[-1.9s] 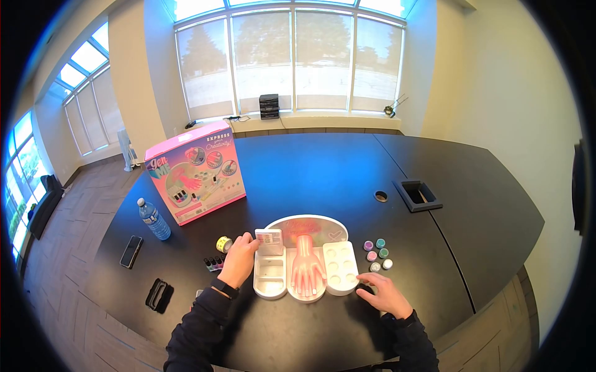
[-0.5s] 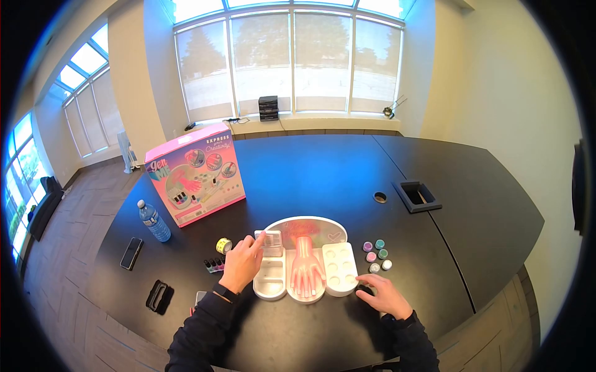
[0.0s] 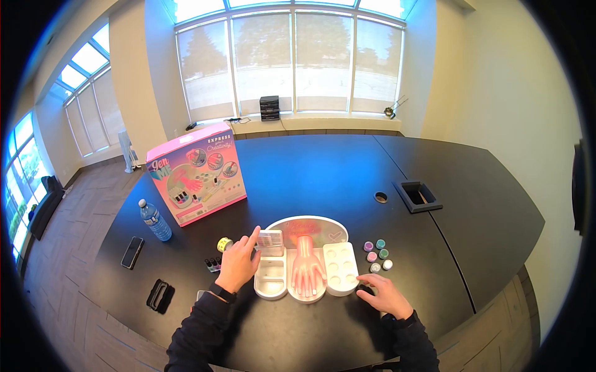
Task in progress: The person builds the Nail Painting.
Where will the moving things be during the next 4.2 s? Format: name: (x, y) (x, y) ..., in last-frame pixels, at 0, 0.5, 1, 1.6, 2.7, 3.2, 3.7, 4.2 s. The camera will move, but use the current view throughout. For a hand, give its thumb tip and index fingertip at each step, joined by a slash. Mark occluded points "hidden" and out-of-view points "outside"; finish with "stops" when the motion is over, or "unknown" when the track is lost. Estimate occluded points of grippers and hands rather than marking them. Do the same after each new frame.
yellow roll of nail forms: (224, 245) (224, 245) (226, 244) (224, 236) (266, 264) (269, 269) stops
left hand: (259, 251)/(257, 224) (229, 243)/(226, 234) (226, 247)/(229, 244) (224, 240)/(226, 233) (260, 269)/(261, 264) (261, 271)/(267, 265) (262, 271)/(269, 266) (251, 273)/(256, 264)

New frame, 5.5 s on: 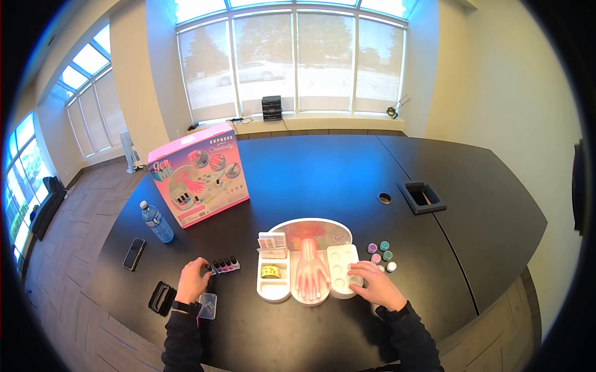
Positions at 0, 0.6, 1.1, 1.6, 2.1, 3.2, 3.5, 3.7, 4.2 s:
teal nail polish bottle: (210, 270) (227, 277) (256, 284) (264, 285) stops
left hand: (210, 272)/(206, 263) (227, 281)/(224, 272) (259, 287)/(259, 278) (263, 288)/(265, 278) (263, 287)/(265, 276) (235, 278)/(234, 266) (214, 271)/(212, 259) (215, 271)/(214, 257) (219, 270)/(215, 259)

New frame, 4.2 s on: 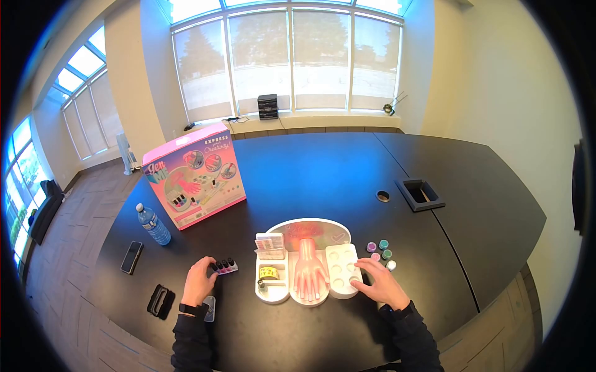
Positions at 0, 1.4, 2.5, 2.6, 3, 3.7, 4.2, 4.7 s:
purple nail polish bottle: (215, 268) (267, 287) stops
pink nail polish bottle: (222, 267) (222, 267) (222, 267) (222, 267) (222, 267) (218, 267) (254, 273) (274, 285)
left hand: (217, 272)/(213, 260) (271, 289)/(271, 279) (266, 286)/(264, 273) (256, 280)/(252, 267) (220, 267)/(217, 254) (212, 265)/(212, 258) (248, 275)/(248, 270) (274, 286)/(274, 279)

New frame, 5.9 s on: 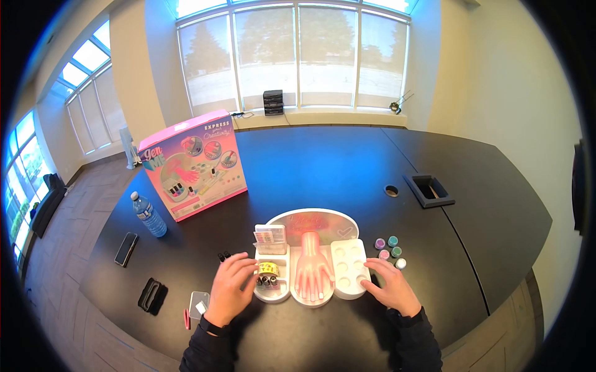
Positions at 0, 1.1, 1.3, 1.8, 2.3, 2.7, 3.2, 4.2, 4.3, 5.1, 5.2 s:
light pink nail polish bottle: (222, 258) (224, 264) (225, 265) (229, 261) (273, 280) (284, 281) (285, 284) (286, 281) (286, 281) (269, 281) (268, 282)
clear nail polish bottle: (227, 255) (230, 263) (231, 264) (232, 257) (276, 277) (287, 278) (289, 282) (289, 279) (289, 279) (281, 284) (281, 284)
left hand: (255, 274)/(256, 266) (224, 261)/(224, 251) (225, 261)/(223, 252) (224, 260)/(221, 251) (264, 280)/(263, 269) (282, 280)/(283, 270) (284, 282)/(285, 274) (286, 283)/(286, 273) (286, 283)/(287, 272) (262, 280)/(260, 269) (260, 282)/(259, 270)

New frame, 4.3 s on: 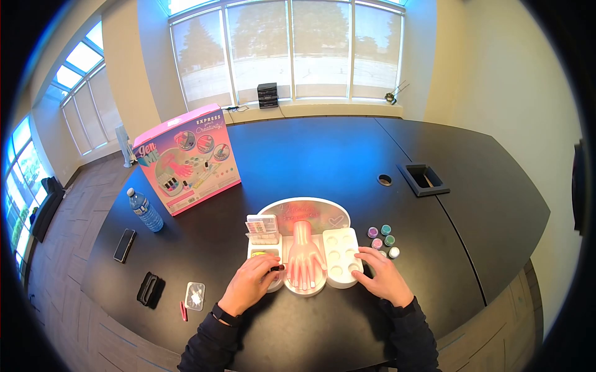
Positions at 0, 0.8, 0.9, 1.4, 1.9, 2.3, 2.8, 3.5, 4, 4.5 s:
light pink nail polish bottle: (276, 270) (258, 269) (257, 270) (255, 274) (257, 275) (257, 274) (258, 275) hidden hidden hidden
left hand: (278, 272)/(278, 261) (253, 269)/(251, 258) (252, 271)/(250, 259) (252, 278)/(253, 268) (256, 281)/(256, 270) (267, 278)/(264, 262) (273, 276)/(266, 263) (273, 278)/(265, 261) (259, 278)/(253, 261) (255, 278)/(248, 260)
right hand: (354, 270)/(357, 253) (353, 270)/(356, 254) (353, 270)/(356, 253) (353, 270)/(356, 254) (353, 270)/(356, 254) (353, 271)/(355, 255) (353, 271)/(355, 254) (358, 267)/(362, 250) (379, 235)/(383, 224) (371, 231)/(374, 227)

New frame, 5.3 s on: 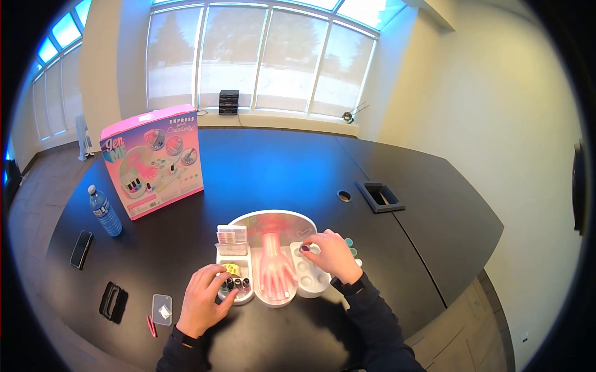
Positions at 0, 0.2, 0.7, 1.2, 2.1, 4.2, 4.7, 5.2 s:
teal glitter jar: (348, 242) (348, 242) (348, 242) (348, 242) (347, 242) (316, 249) stops
right hand: (304, 248)/(306, 243) (300, 251)/(302, 246) (301, 253)/(301, 249) (302, 253)/(302, 248) (345, 244)/(346, 237) (315, 253)/(313, 245) (342, 242)/(341, 230) (340, 252)/(343, 241)

